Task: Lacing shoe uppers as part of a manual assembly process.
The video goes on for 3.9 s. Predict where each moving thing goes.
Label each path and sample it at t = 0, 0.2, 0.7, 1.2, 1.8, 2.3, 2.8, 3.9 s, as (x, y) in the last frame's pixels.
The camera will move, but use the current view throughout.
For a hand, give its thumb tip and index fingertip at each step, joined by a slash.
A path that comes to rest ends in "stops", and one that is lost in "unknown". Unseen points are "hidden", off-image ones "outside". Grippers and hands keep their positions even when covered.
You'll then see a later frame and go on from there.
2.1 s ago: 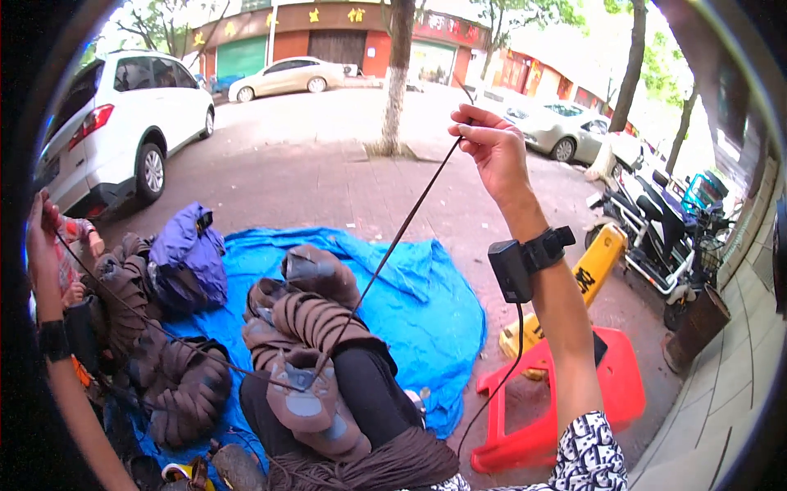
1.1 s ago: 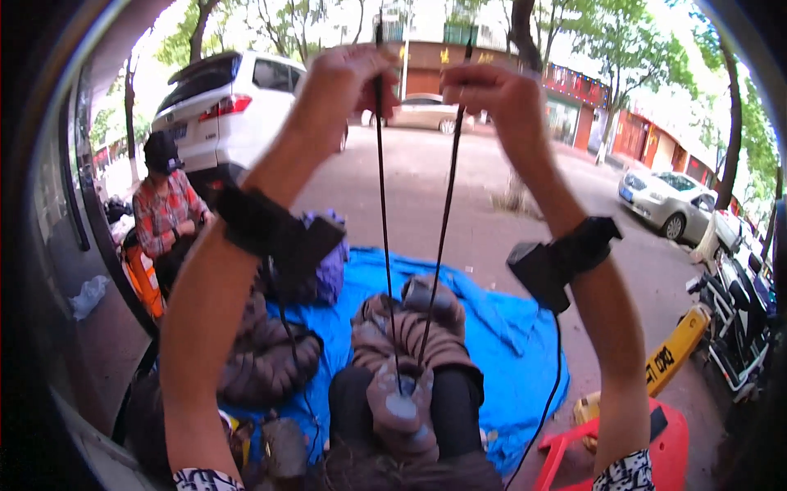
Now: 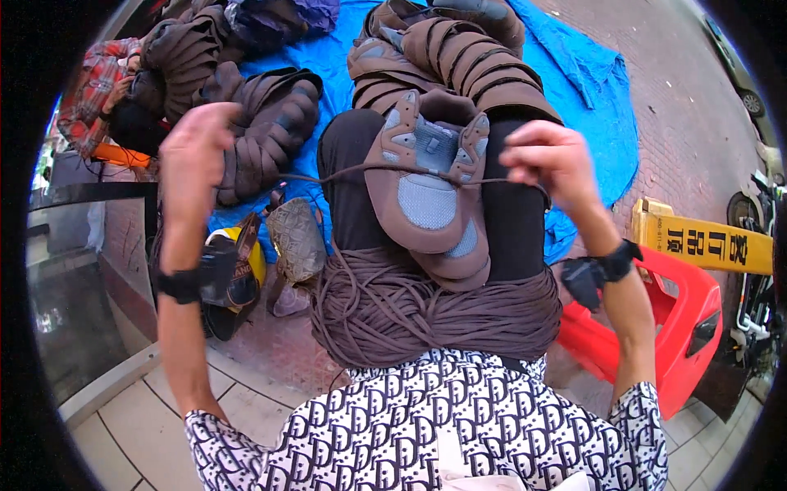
brown and blue shoe upper: (429, 174) (423, 177) (422, 195) (422, 197) (426, 186) (417, 186) (417, 189) (439, 193)
brown shoelace: (428, 173) (410, 170) (407, 194) (406, 199) (418, 184) (412, 190) (397, 192) (435, 194)
left hand: (214, 120)/(223, 109) (365, 154)/(374, 145) (385, 188)/(386, 180) (378, 197)/(382, 191) (391, 199)/(402, 176) (387, 184)/(389, 177) (375, 193)/(378, 178) (401, 191)/(411, 178)
right hand: (523, 151)/(512, 136) (432, 163)/(426, 161) (436, 195)/(429, 190) (424, 203)/(421, 195) (421, 190)/(422, 188) (423, 201)/(424, 193) (413, 195)/(409, 188) (425, 188)/(425, 184)

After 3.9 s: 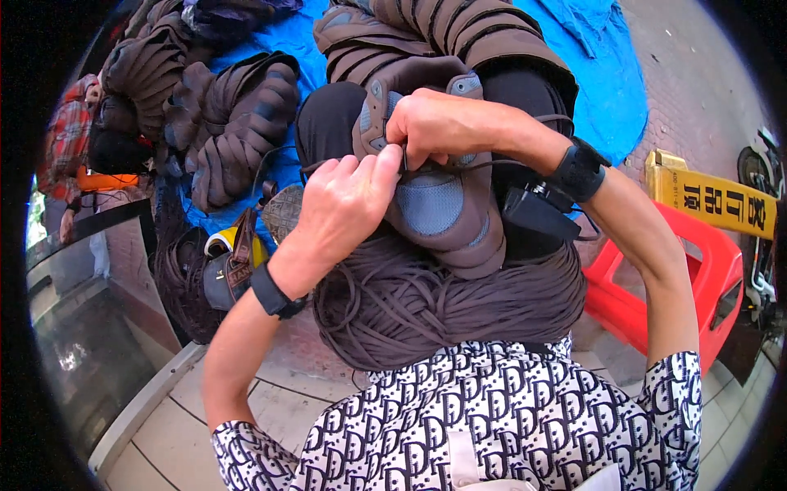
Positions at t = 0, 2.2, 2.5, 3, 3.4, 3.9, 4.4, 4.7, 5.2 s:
brown and blue shoe upper: (428, 169) (425, 178) (426, 177) (428, 172) (420, 161) stops
brown shoelace: (424, 171) (396, 177) (401, 176) (425, 169) (425, 166) (434, 156) (440, 141) (444, 153) (439, 159)
left hand: (385, 173)/(392, 157) (380, 193)/(379, 176) (378, 191)/(376, 175) (391, 178)/(385, 162) (401, 150)/(407, 135) (427, 147)/(424, 146) (437, 141)/(434, 142) (437, 147)/(441, 153) (434, 147)/(438, 153)
right hand: (413, 166)/(412, 160) (406, 179)/(391, 167) (398, 175)/(400, 170) (412, 117)/(415, 117) (455, 167)/(448, 155) (456, 161)/(458, 157) (451, 159)/(457, 161) (460, 161)/(462, 157) (455, 157)/(463, 143)

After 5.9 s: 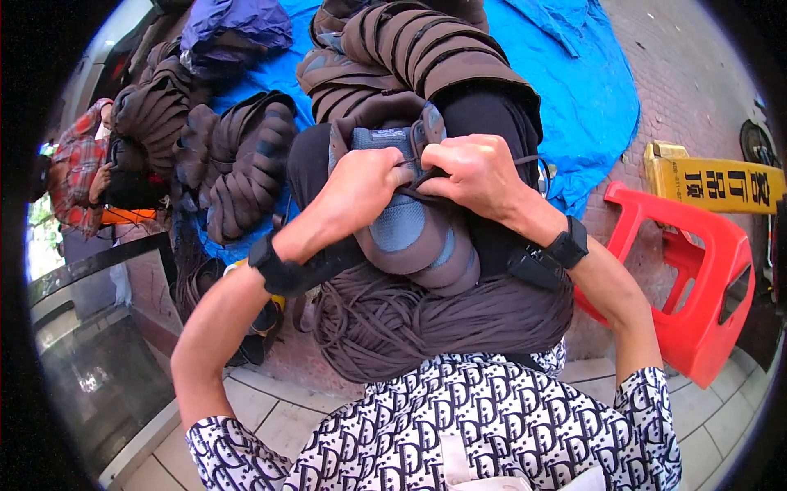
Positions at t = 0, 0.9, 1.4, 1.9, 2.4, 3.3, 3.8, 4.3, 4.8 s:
brown shoelace: (413, 184) (423, 179) (410, 174) (399, 160) (400, 168) (404, 163) (403, 170) (394, 175) (387, 176)
left hand: (405, 169)/(395, 177) (419, 176)/(415, 173) (403, 154)/(410, 154) (411, 149)/(417, 153) (416, 175)/(424, 159) (399, 159)/(400, 155) (391, 158)/(396, 157) (314, 163)/(325, 162) (135, 235)/(136, 227)
right hand: (424, 185)/(440, 169) (430, 185)/(439, 179) (422, 183)/(421, 176) (404, 162)/(402, 151) (403, 161)/(400, 149) (407, 153)/(403, 144) (410, 161)/(406, 154) (452, 134)/(449, 130) (662, 94)/(659, 91)

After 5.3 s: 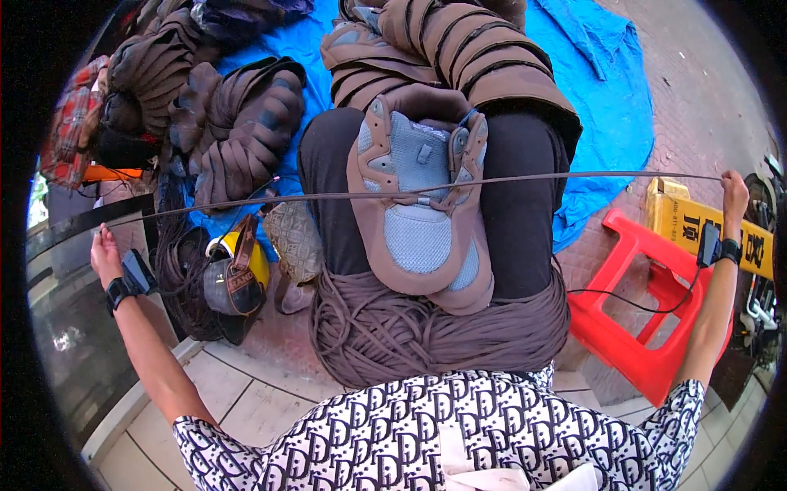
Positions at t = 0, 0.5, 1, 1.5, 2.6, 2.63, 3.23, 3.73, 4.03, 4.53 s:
brown shoelace: (416, 194) (416, 192) (413, 176) (408, 187) (426, 187) (425, 186) (419, 185) (419, 191) (416, 182) (417, 176)
left hand: (96, 231)/(99, 226) (106, 225)/(109, 224) (324, 188)/(330, 153) (377, 198)/(393, 179) (402, 192)/(401, 185) (402, 189)/(402, 182) (356, 190)/(358, 177) (335, 206)/(345, 187) (325, 180)/(330, 168) (183, 117)/(192, 100)
right hand: (727, 177)/(727, 176) (691, 186)/(692, 187) (489, 173)/(480, 153) (434, 203)/(436, 195) (438, 186)/(424, 170) (438, 186)/(425, 169) (499, 181)/(506, 179) (520, 185)/(529, 186) (538, 173)/(551, 178) (680, 127)/(667, 125)

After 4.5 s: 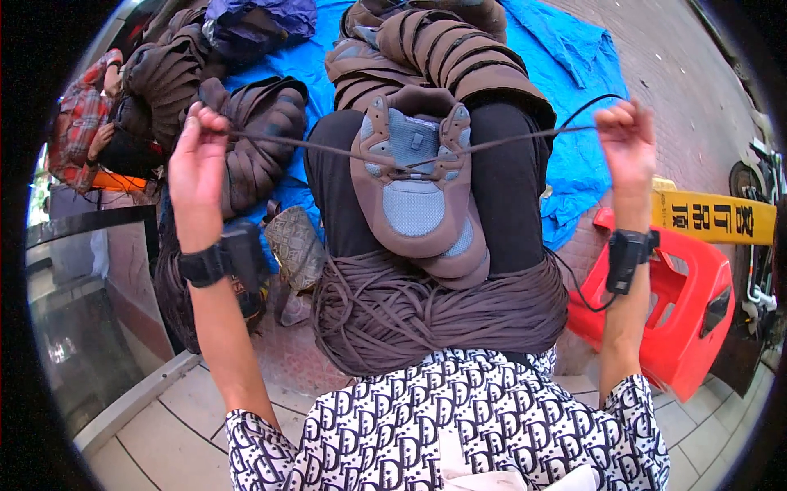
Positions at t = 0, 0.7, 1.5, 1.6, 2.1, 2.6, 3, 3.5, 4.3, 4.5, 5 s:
brown and blue shoe upper: (413, 174) (413, 174) (413, 174) (408, 182) (408, 185) (410, 183) (404, 179) (393, 184) (381, 185) stops
brown shoelace: (412, 169) (408, 179) (406, 181) (402, 180) (394, 179) (410, 186) (407, 182) (398, 180) (389, 181) (381, 182) (388, 182)
left hand: (193, 120)/(201, 104) (120, 214)/(120, 211) (310, 147)/(316, 135) (358, 161)/(362, 152) (373, 169)/(374, 164) (379, 180)/(388, 165) (377, 171)/(372, 169) (363, 170)/(348, 188) (350, 176)/(343, 174) (329, 179)/(334, 177) (361, 176)/(346, 185)
right hand: (650, 112)/(638, 112) (690, 166)/(686, 160) (500, 146)/(491, 140) (433, 166)/(428, 161) (414, 180)/(409, 173) (434, 181)/(428, 176) (441, 195)/(444, 190) (430, 180)/(438, 172) (420, 174)/(424, 169) (419, 175)/(423, 170) (419, 179)/(428, 173)

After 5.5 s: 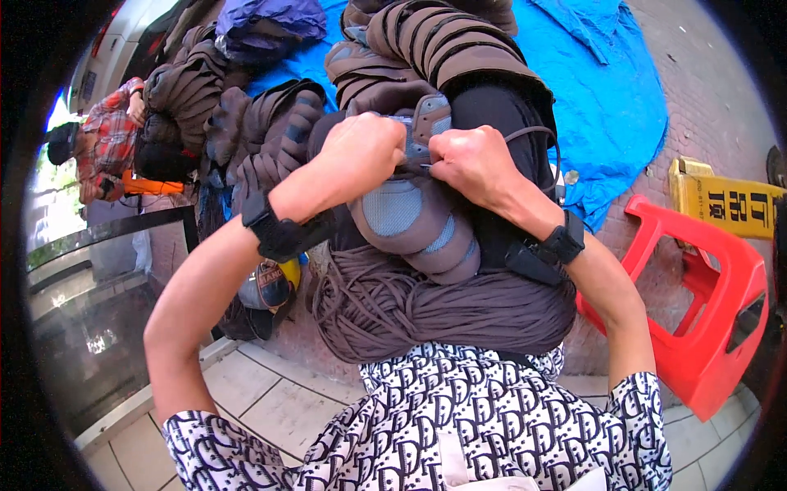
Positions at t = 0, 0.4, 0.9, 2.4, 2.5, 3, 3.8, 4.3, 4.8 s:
brown and blue shoe upper: (396, 172) (410, 171) (418, 179) (420, 181) (420, 180) (408, 167) stops
brown shoelace: (413, 169) (428, 170) (431, 174) (436, 172) (437, 171) (414, 153) (397, 156) (400, 170) (417, 197)
left hand: (404, 152)/(397, 147) (414, 147)/(417, 146) (426, 156)/(435, 157) (396, 201)/(395, 206) (401, 201)/(403, 205) (244, 186)/(250, 164) (144, 154)/(144, 146) (113, 184)/(116, 177) (149, 223)/(149, 224)
right hand: (436, 161)/(442, 157) (450, 163)/(456, 158) (449, 166)/(454, 167) (444, 150)/(438, 132) (441, 156)/(431, 135) (521, 99)/(517, 114) (684, 64)/(666, 71) (703, 137)/(701, 138) (653, 174)/(661, 172)

